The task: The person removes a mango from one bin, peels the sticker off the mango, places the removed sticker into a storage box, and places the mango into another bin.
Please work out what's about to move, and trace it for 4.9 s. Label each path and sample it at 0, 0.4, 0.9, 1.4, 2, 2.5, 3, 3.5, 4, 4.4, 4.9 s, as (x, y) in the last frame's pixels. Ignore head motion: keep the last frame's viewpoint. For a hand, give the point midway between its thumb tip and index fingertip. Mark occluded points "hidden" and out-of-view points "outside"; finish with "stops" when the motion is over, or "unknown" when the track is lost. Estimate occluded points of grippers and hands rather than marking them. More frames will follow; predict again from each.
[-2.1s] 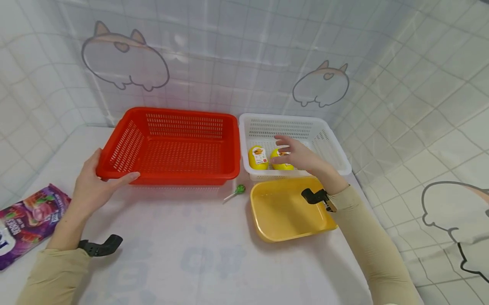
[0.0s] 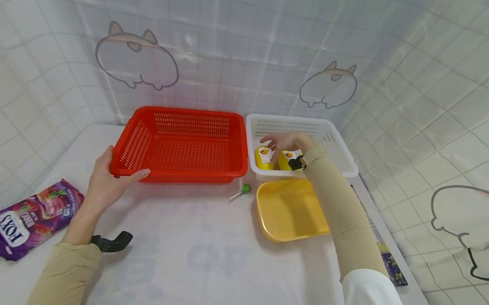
white fruit sticker: (267, 155) (267, 155) (267, 157) (266, 158) (264, 159) (264, 158) (264, 153) (267, 149) (269, 147) stops
right hand: (257, 153) (256, 158) (256, 160) (257, 160) (256, 161) (255, 163) (256, 158) (258, 153) (259, 150) stops

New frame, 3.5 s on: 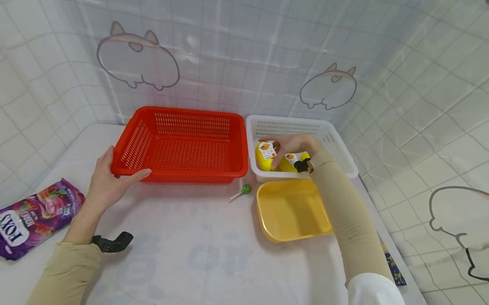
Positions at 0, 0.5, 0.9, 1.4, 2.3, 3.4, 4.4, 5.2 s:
yellow mango: (265, 156) (267, 154) (267, 152) (268, 152) (268, 156) (264, 172) (234, 205) (220, 219)
white fruit sticker: (267, 150) (270, 148) (270, 147) (272, 146) (272, 152) (269, 168) (238, 203) (224, 217)
right hand: (258, 153) (260, 150) (260, 150) (261, 149) (260, 152) (258, 168) (226, 202) (211, 216)

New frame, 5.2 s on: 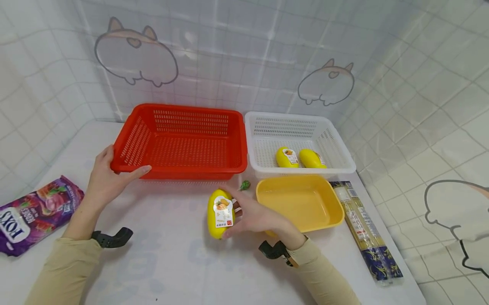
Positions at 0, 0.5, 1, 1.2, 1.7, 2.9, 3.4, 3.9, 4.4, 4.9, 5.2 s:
yellow mango: (219, 214) (215, 223) (215, 225) (215, 226) (216, 224) stops
white fruit sticker: (223, 212) (217, 220) (216, 223) (216, 225) (217, 222) (220, 221) stops
left hand: (120, 154) (119, 155) (118, 150) (132, 149) (196, 212) (209, 225) stops
right hand: (210, 211) (206, 220) (205, 223) (205, 225) (208, 222) (214, 214) stops

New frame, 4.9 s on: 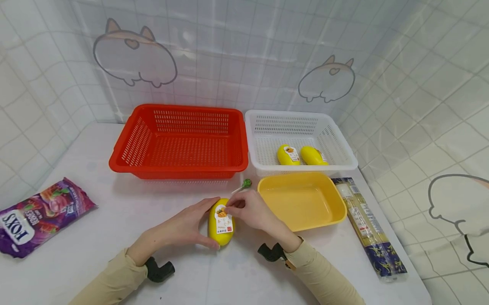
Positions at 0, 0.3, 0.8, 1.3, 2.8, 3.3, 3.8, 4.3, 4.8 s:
white fruit sticker: (223, 219) (223, 219) (223, 220) (223, 220) (229, 209) (231, 208) (242, 203) (254, 198) (262, 193)
right hand: (217, 211) (217, 212) (217, 211) (216, 211) (224, 205) (226, 206) (238, 203) (249, 197) (258, 191)

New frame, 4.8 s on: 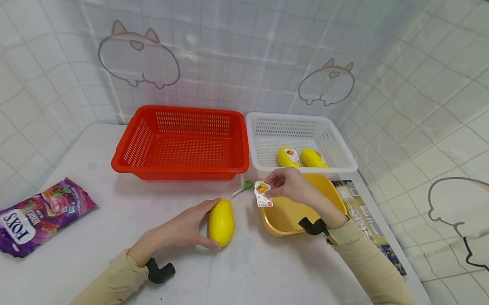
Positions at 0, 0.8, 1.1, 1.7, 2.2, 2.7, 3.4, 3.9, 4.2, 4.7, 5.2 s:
white fruit sticker: (263, 194) (274, 199) (274, 202) stops
right hand: (259, 192) (270, 198) (268, 200) (267, 201) (268, 202) (269, 201) (270, 200) (271, 200) (272, 201) (274, 201) (277, 199)

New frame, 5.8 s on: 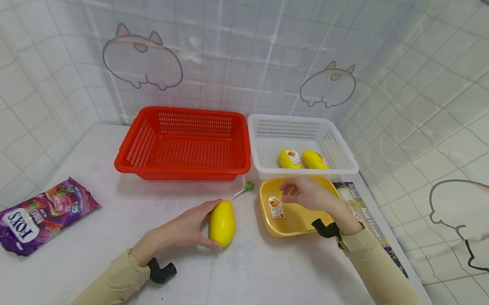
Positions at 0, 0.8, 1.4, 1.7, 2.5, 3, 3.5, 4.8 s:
right hand: (276, 198) (248, 197) (228, 205) (227, 207) (221, 213) stops

